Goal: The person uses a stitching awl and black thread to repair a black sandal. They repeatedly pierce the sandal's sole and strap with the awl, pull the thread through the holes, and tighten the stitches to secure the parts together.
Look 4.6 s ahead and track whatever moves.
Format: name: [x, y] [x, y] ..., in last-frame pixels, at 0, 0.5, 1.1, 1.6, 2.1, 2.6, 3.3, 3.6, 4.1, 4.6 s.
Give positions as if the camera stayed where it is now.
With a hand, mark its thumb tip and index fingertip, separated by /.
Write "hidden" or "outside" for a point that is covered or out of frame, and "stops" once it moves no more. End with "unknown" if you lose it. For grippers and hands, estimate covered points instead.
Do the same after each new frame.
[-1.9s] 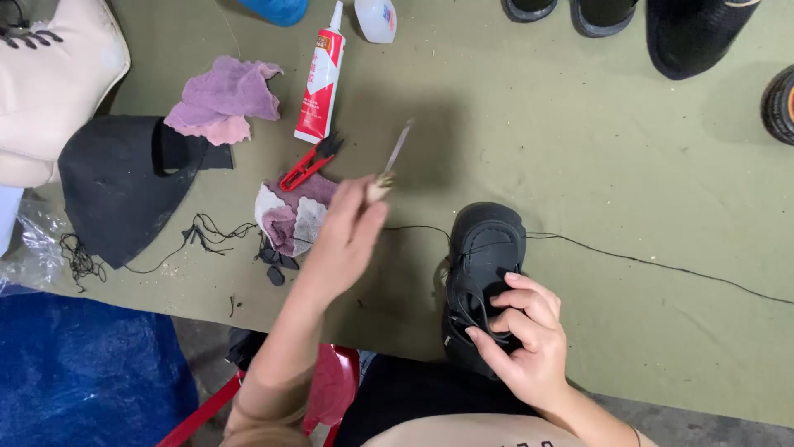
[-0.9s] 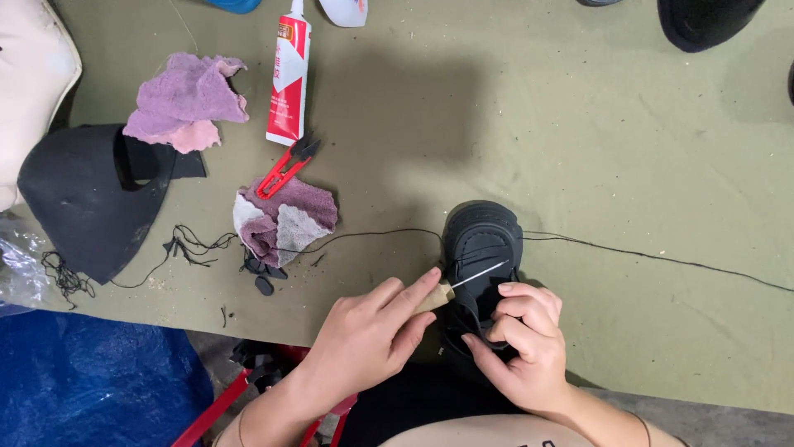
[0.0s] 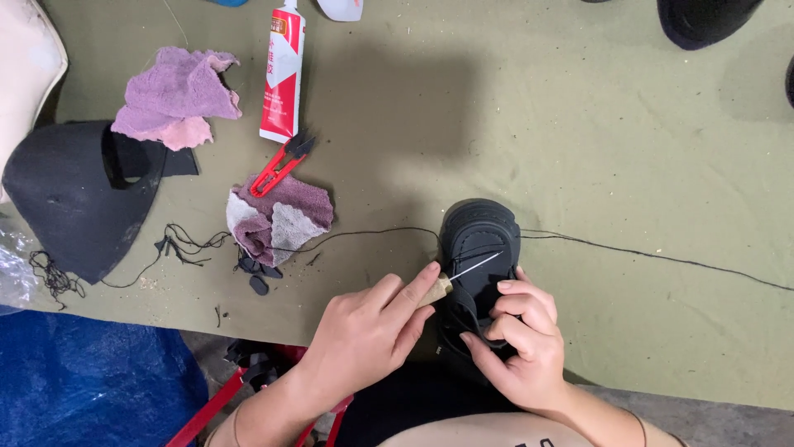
wooden-handled stitching awl: [442, 287] [443, 286] [442, 284] [443, 284] [444, 284] [446, 286] [446, 287] [447, 287] [449, 282] [459, 275]
left hand: [428, 307]/[434, 267] [429, 307]/[435, 265] [425, 307]/[435, 263] [428, 307]/[435, 264] [428, 306]/[437, 264] [431, 308]/[443, 269] [432, 309]/[441, 269] [432, 307]/[441, 269] [432, 303]/[445, 262] [447, 300]/[450, 252]

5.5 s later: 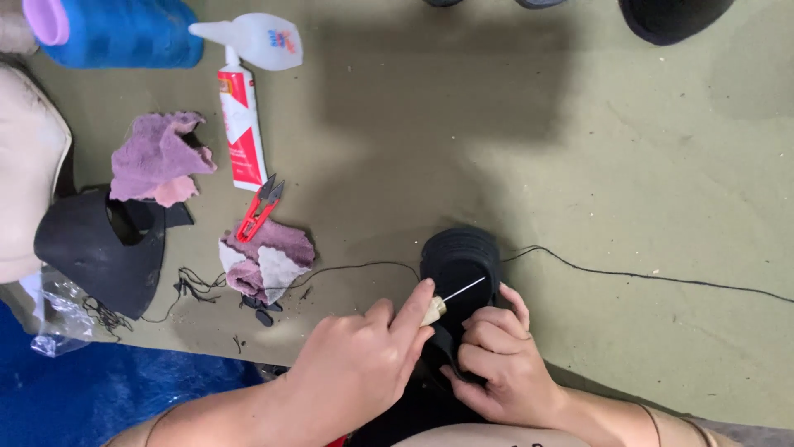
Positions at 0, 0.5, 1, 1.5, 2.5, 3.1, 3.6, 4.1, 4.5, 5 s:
wooden-handled stitching awl: [435, 307] [436, 304] [434, 295] [439, 293] [447, 291] [423, 288] [370, 322] [352, 325] [360, 319] [360, 322]
black sandal: [459, 310] [458, 304] [454, 304] [455, 305] [457, 303] [468, 296] [419, 354] [394, 361] stops
left hand: [428, 333]/[428, 284] [427, 327]/[433, 280] [420, 319]/[434, 270] [430, 313]/[434, 279] [441, 311]/[433, 278] [418, 305]/[409, 280] [363, 340]/[371, 303] [343, 342]/[354, 315] [350, 335]/[359, 306] [351, 336]/[362, 311]
right hand: [443, 365]/[468, 368] [461, 358]/[464, 360] [460, 362]/[462, 361] [460, 364]/[465, 361] [463, 361]/[465, 361] [469, 387]/[454, 366] outside outside outside outside

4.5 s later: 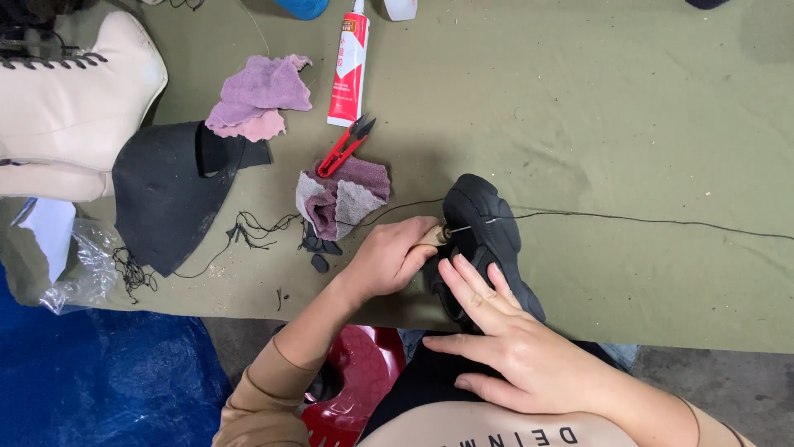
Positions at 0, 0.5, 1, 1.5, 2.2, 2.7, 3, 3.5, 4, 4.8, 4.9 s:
wooden-handled stitching awl: [439, 235] [443, 234] [445, 233] [446, 233] [455, 230] [461, 227] [467, 223] [472, 223] [474, 222] [479, 222] [482, 221]
black sandal: [486, 252] [489, 251] [492, 251] [494, 252] [502, 259] [505, 261] [509, 258] [512, 258] stops
long black thread: [541, 212] [541, 212] [541, 212] [541, 212] [541, 212] [573, 217] [590, 178] [580, 190] [551, 199] [548, 204] [546, 203]
left hand: [431, 246]/[437, 227] [435, 244]/[442, 227] [439, 246]/[441, 226] [445, 246]/[442, 225] [454, 243]/[449, 224] [460, 240]/[454, 225] [465, 236]/[457, 223] [468, 238]/[460, 223] [469, 237]/[463, 222] [475, 238]/[469, 222] [478, 236]/[471, 220]
right hand: [457, 378]/[423, 344] [459, 375]/[428, 344] [463, 376]/[432, 345] [466, 377]/[435, 345] [545, 318]/[520, 318] [594, 214]/[580, 226] [789, 115]/[770, 127] [642, 137]/[636, 142] [561, 203]/[585, 181] [558, 213]/[560, 207] [556, 210]/[554, 206]

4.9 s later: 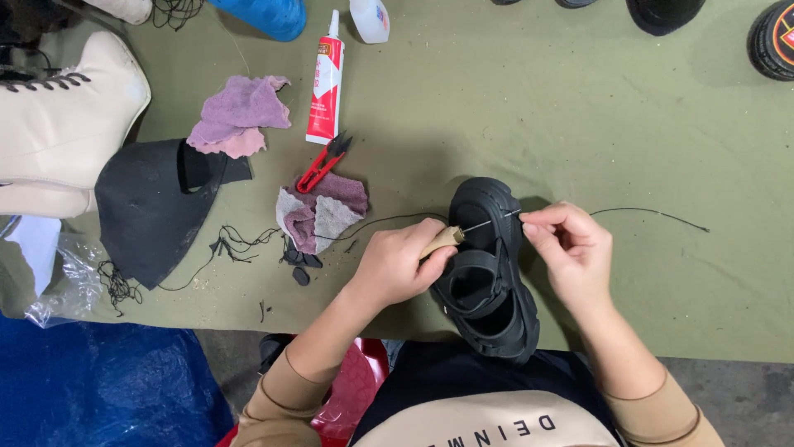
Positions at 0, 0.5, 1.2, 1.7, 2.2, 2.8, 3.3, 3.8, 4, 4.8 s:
wooden-handled stitching awl: [453, 235] [454, 232] [458, 244] [454, 246] [462, 255] [459, 284] [459, 285] [451, 264] stops
black sandal: [486, 272] [487, 270] [495, 267] [495, 269] [505, 278] [506, 290] [507, 292] [500, 278] stops
long black thread: [521, 214] [515, 208] [517, 214] [512, 212] [524, 232] [527, 242] [529, 243] [527, 230] [527, 232] [533, 222]
left hand: [449, 250]/[443, 234] [449, 246]/[442, 235] [454, 260]/[450, 250] [447, 262]/[447, 249] [458, 271]/[451, 258] [448, 289]/[454, 307] [456, 303]/[445, 295] [448, 283]/[438, 280] [451, 280]/[436, 280] [453, 280]/[440, 271]
right hand: [522, 225]/[520, 221] [509, 243]/[515, 212] [512, 220]/[523, 226] [511, 216]/[521, 204] [516, 232]/[469, 224] [525, 262]/[486, 229] [525, 264]/[491, 232] [519, 249]/[530, 227] [519, 248]/[535, 220] [542, 264]/[546, 273]

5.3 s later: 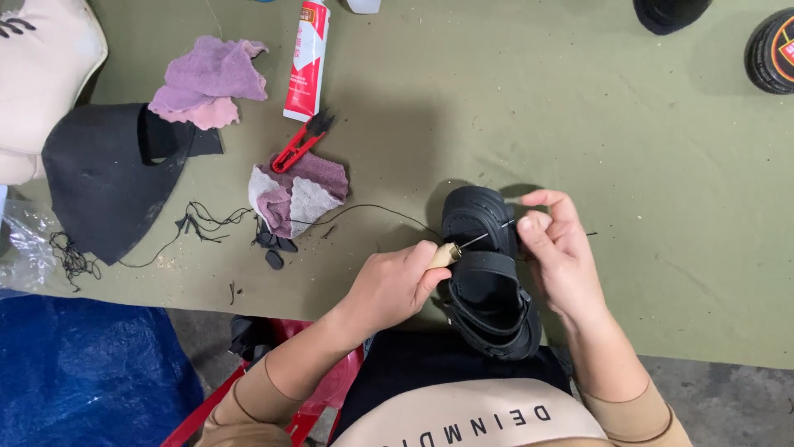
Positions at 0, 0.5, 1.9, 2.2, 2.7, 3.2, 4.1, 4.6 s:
wooden-handled stitching awl: [449, 253] [450, 256] [443, 276] [443, 280] [440, 281] [442, 274] [439, 280] [436, 274]
long black thread: [517, 221] [510, 234] [424, 224] stops
left hand: [445, 272]/[430, 264] [446, 277]/[432, 261] [434, 290]/[426, 288] [434, 284]/[420, 301] [433, 288]/[423, 295] [441, 294]/[421, 271] [430, 293]/[424, 291] [436, 294]/[413, 269]
right hand: [519, 222]/[523, 203] [506, 234]/[495, 211] [512, 270]/[481, 210] stops

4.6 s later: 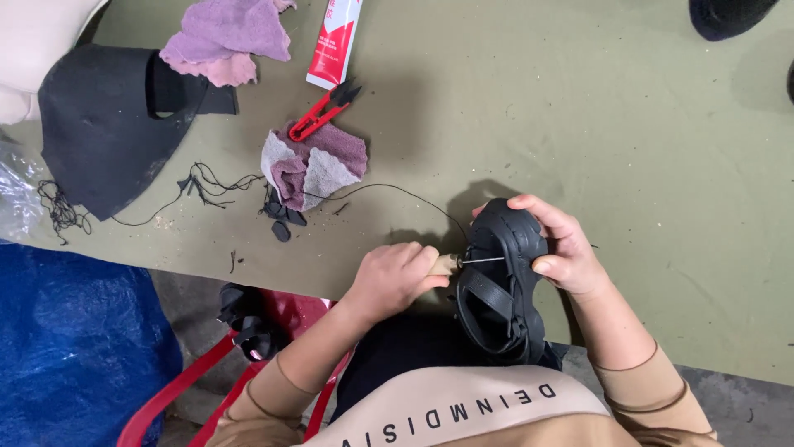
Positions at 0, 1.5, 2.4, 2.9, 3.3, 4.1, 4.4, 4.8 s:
wooden-handled stitching awl: [450, 263] [454, 280] [432, 285] [440, 225] [429, 237] [437, 223] [439, 226] [452, 222]
black sandal: [502, 282] [506, 287] [516, 280] [508, 263] [507, 256] [514, 251] stops
long black thread: [443, 212] [445, 217] [454, 220] [521, 182] [517, 187] [531, 176] stops
left hand: [449, 284]/[427, 257] [450, 298]/[439, 276] [417, 301]/[407, 304] [433, 242]/[411, 246] [421, 257]/[400, 260] [427, 234]/[415, 244] [427, 237]/[415, 247] [438, 230]/[423, 248]
right hand: [533, 266]/[506, 197] [548, 267]/[508, 203] [558, 246]/[526, 193] [548, 210]/[559, 157] [553, 232]/[526, 253] [562, 235]/[538, 259] stops

